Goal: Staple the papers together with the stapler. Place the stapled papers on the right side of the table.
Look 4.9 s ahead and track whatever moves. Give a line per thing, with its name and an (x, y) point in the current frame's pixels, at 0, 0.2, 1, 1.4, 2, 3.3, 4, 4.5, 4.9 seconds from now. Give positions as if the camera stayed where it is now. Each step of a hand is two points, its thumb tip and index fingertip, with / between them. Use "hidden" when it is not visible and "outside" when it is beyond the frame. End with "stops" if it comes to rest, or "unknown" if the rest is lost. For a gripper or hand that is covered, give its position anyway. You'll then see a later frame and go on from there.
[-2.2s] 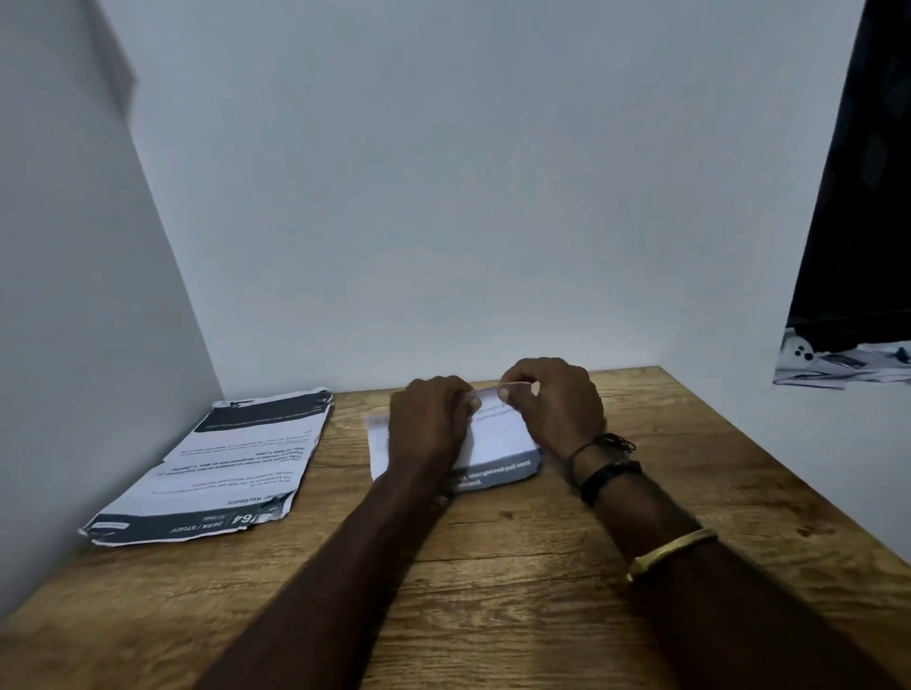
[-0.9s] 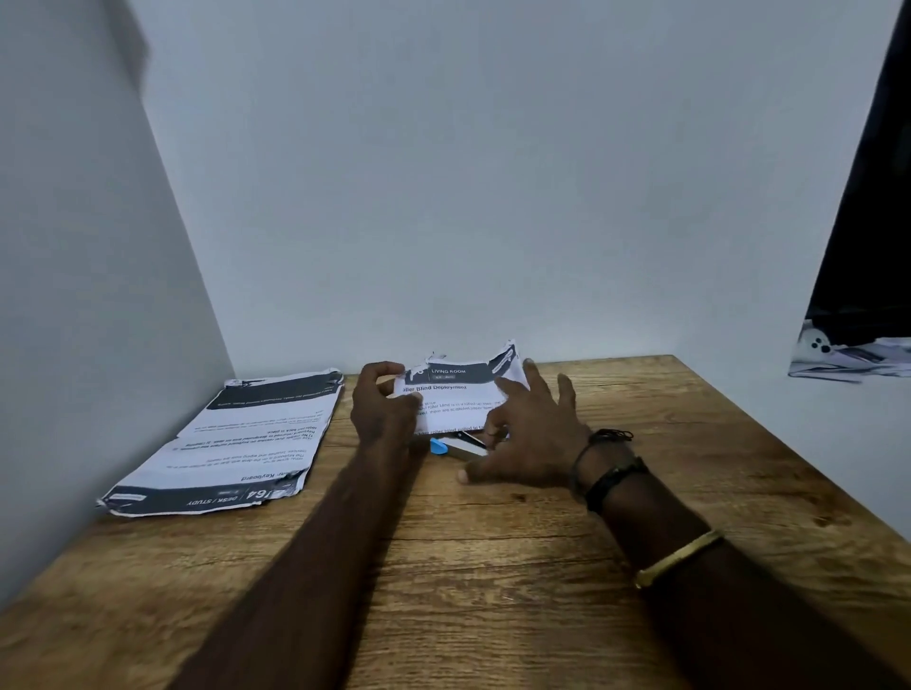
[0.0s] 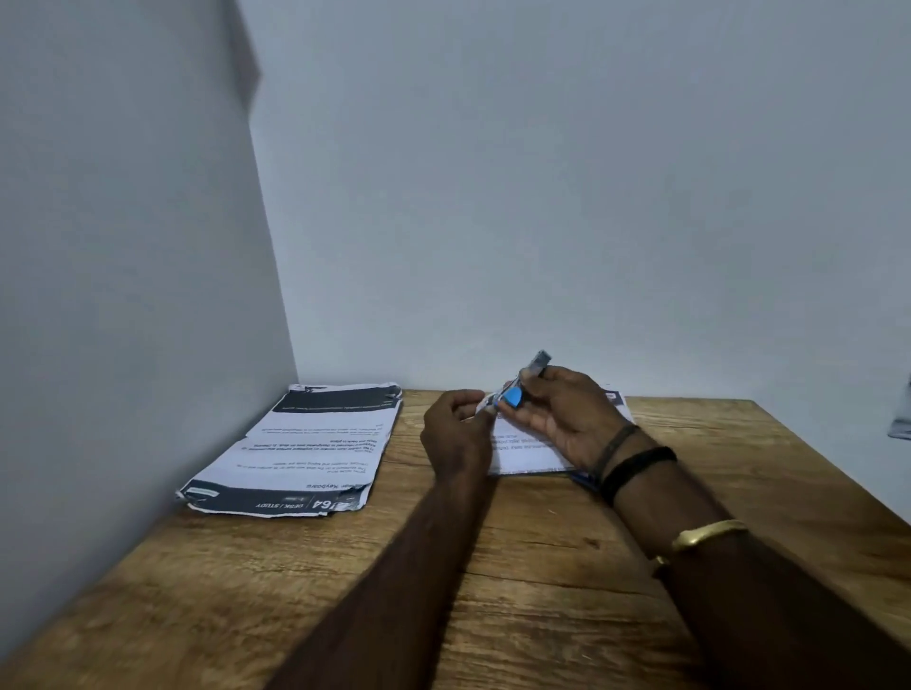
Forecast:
printed paper set with dark bands: (532, 447) (539, 442) (544, 446) (538, 433) (522, 408) (672, 417) (696, 410) (707, 417) (707, 417)
silver and blue stapler: (522, 381) (511, 357) (510, 369) (519, 345) (528, 486) stops
left hand: (495, 405)/(483, 395) (495, 402)/(486, 397) (496, 400)/(494, 395) (484, 399)/(488, 398) (474, 409)/(463, 385) (667, 435)/(644, 405) (664, 433)/(652, 414) (609, 370)/(618, 377) (469, 370)/(473, 375)
right hand: (521, 378)/(515, 378) (507, 363)/(504, 348) (508, 374)/(502, 359) (512, 349)/(514, 332) (526, 492)/(536, 481) (696, 430)/(699, 431) (690, 434)/(692, 427) (634, 371)/(621, 368) (486, 372)/(476, 374)

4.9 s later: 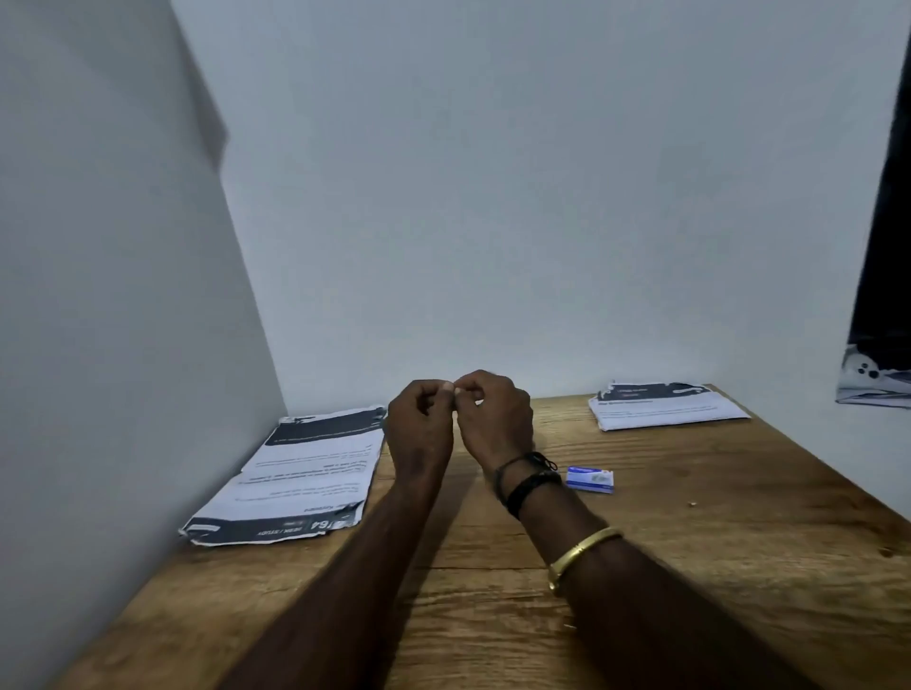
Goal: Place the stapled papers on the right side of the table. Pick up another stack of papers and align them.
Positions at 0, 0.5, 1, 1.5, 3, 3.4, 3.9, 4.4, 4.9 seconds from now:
printed paper set numbered 764: (302, 471) (302, 471) (293, 466) (306, 429) (506, 448) (524, 458) (525, 425) (505, 379) (501, 431)
left hand: (446, 385)/(450, 390) (361, 427)/(367, 433) (335, 435)/(338, 423) (349, 412)/(355, 401) (436, 428)/(441, 415) (509, 400)/(511, 385) (463, 389)/(467, 389) (423, 376)/(433, 385) (462, 435)/(458, 403)
right hand: (461, 385)/(453, 389) (374, 427)/(371, 435) (356, 431)/(360, 436) (365, 416)/(374, 418) (557, 424)/(559, 412) (552, 404)/(548, 405) (581, 371)/(574, 371) (581, 364)/(573, 374) (559, 428)/(570, 445)

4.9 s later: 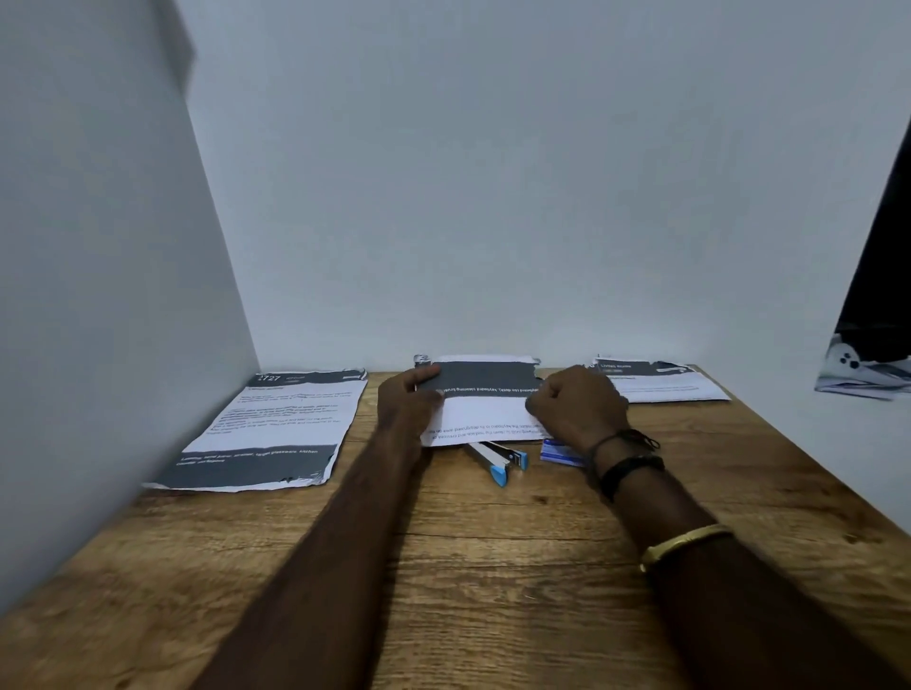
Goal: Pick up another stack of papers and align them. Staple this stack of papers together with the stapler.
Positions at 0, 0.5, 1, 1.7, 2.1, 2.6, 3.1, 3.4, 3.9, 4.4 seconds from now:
printed paper set numbered 764: (481, 400) (475, 407) (483, 428) (483, 420) (482, 420) (482, 422) (484, 421) (485, 420) (457, 391) (462, 388)
silver and blue stapler: (497, 460) (490, 460) (462, 363) (459, 342) (462, 337) (467, 339) (469, 338) (470, 316) (476, 410) (480, 458)
left hand: (440, 402)/(438, 369) (438, 407)/(433, 377) (435, 392)/(428, 380) (430, 386)/(429, 375) (428, 389)/(430, 375) (434, 388)/(432, 373) (433, 384)/(427, 370) (428, 386)/(444, 377) (443, 396)/(401, 363) (437, 390)/(391, 362)
right hand: (540, 400)/(550, 418) (484, 465)/(510, 465) (460, 367)/(458, 378) (456, 351)/(457, 347) (457, 348)/(460, 349) (463, 348)/(464, 349) (464, 342)/(464, 347) (463, 316)/(466, 325) (466, 412)/(496, 425) (464, 461)/(493, 444)

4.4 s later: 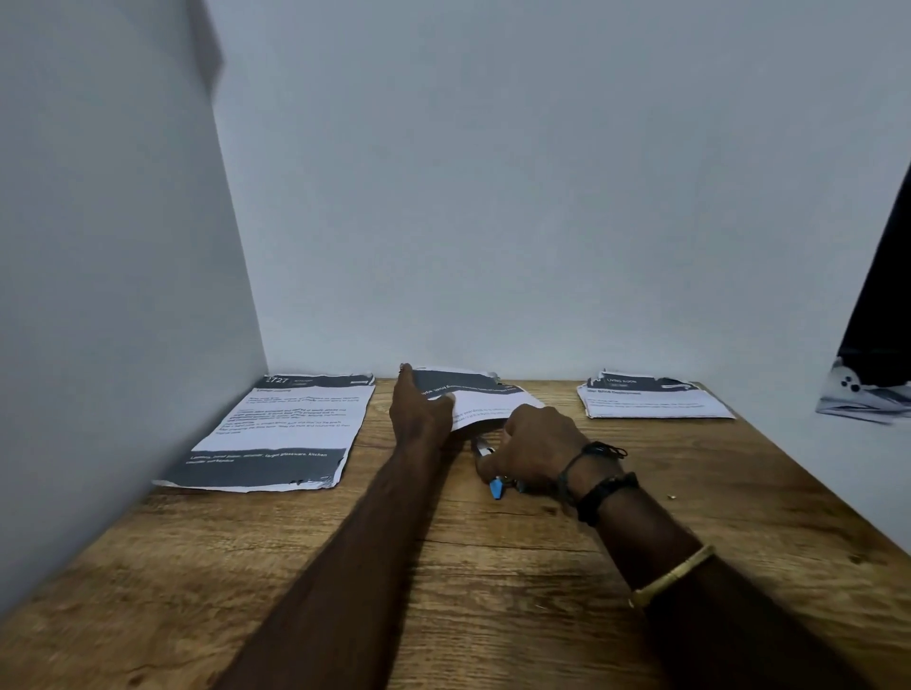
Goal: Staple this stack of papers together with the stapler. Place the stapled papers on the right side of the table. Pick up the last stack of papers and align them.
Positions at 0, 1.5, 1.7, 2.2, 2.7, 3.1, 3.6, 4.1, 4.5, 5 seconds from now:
printed paper set numbered 764: (470, 397) (625, 382) (622, 395) (613, 390) (645, 399) stops
printed paper set numbered 2727: (283, 430) (283, 430) (283, 430) (283, 430) (283, 430) (283, 430) (283, 430) (277, 432) (280, 430) (347, 413)
left hand: (447, 398)/(401, 368) (623, 402)/(609, 382) (624, 404)/(612, 392) (616, 387)/(611, 388) (536, 353)/(545, 358) (418, 375)/(427, 380) (359, 393)/(366, 399) (336, 407)/(327, 396) (340, 401)/(333, 392) (371, 375)/(372, 364)
right hand: (474, 469)/(502, 453) (678, 395)/(676, 381) (662, 400)/(668, 394) (641, 399)/(648, 403) (554, 353)/(553, 344) (425, 377)/(424, 377) (365, 419)/(372, 419) (360, 396)/(368, 400) (361, 394)/(375, 398) (424, 383)/(421, 382)

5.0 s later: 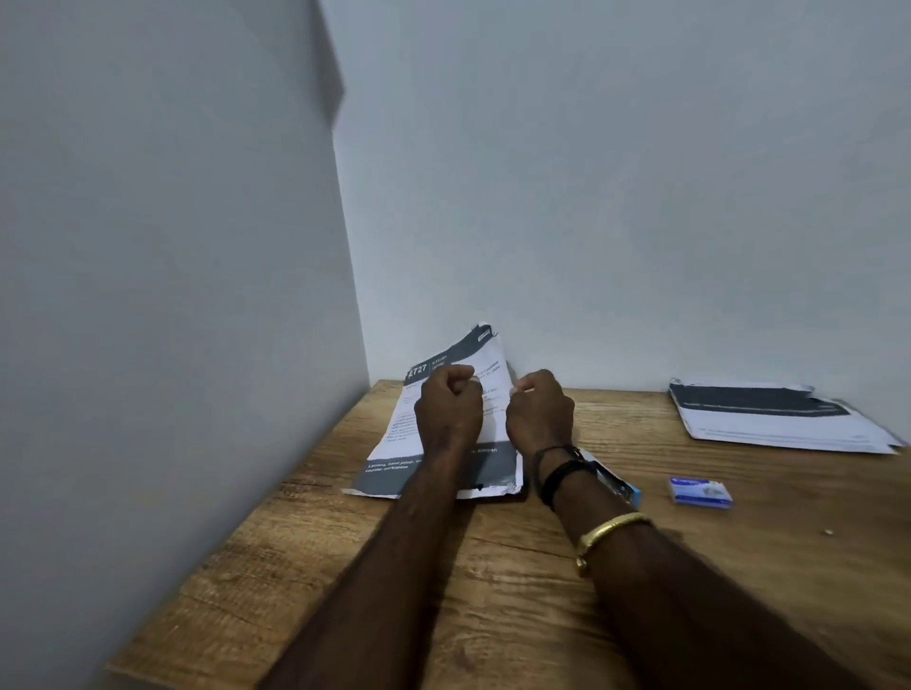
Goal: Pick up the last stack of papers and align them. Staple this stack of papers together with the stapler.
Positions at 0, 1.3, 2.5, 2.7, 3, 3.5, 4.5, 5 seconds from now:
printed paper set numbered 2727: (444, 418) (601, 437) (589, 372) (577, 387) (582, 408) (575, 418) (569, 443) (590, 450)
silver and blue stapler: (612, 479) (612, 479) (612, 479) (612, 479) (612, 479) (599, 478) (621, 426) (595, 373)
left hand: (470, 381)/(471, 370) (550, 413)/(548, 404) (507, 344)/(499, 350) (492, 355)/(508, 378) (528, 423)/(533, 396) (536, 417)/(528, 407) (537, 423)/(533, 406) (532, 419)/(536, 400)
right hand: (522, 391)/(519, 389) (644, 426)/(643, 406) (677, 344)/(671, 348) (665, 369)/(660, 372) (641, 408)/(646, 423) (574, 472)/(608, 453) (603, 407)/(600, 426) (585, 374)/(582, 372)

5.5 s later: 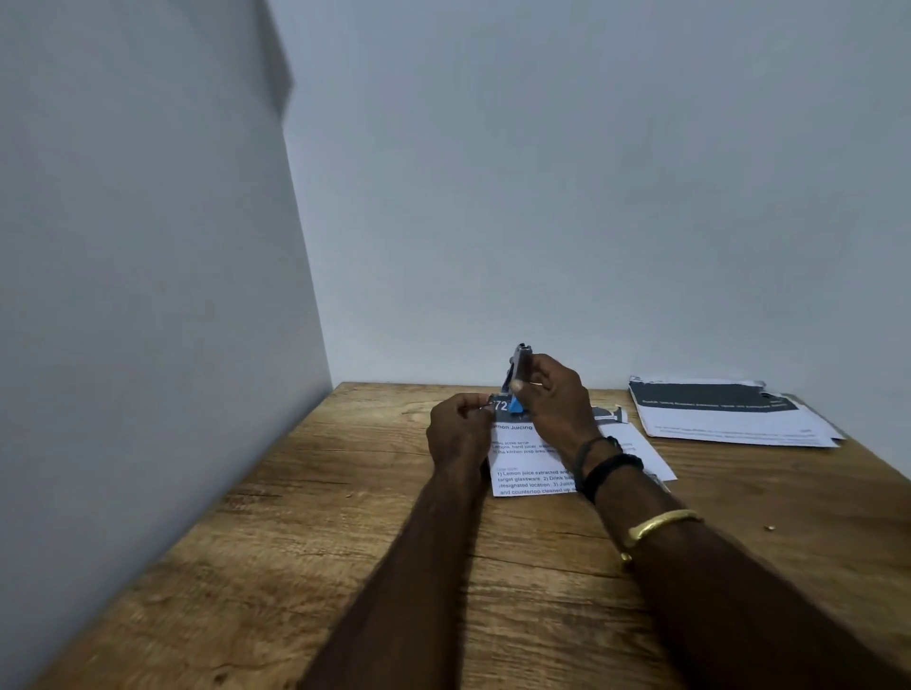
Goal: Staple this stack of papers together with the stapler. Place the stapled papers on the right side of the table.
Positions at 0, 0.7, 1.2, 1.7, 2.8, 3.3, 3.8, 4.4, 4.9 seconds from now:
printed paper set numbered 2727: (548, 452) (555, 457) (559, 455) (521, 395) (629, 368) (728, 382) (744, 407) (736, 417) (765, 426)
silver and blue stapler: (517, 378) (529, 374) (536, 366) (549, 444) (591, 502) stops
left hand: (489, 412)/(493, 405) (497, 408)/(502, 399) (493, 409)/(508, 405) (492, 401)/(450, 356) (610, 418)/(570, 373) (715, 437)/(667, 391) (714, 438)/(685, 409) (679, 416)/(658, 396) (582, 449)/(554, 421)
right hand: (516, 384)/(514, 368) (525, 377)/(524, 369) (530, 364)/(537, 357) (535, 441)/(559, 445) (656, 397)/(660, 389) (753, 408)/(758, 403) (775, 418)/(777, 412) (752, 424)/(752, 419) (644, 456)/(645, 456)

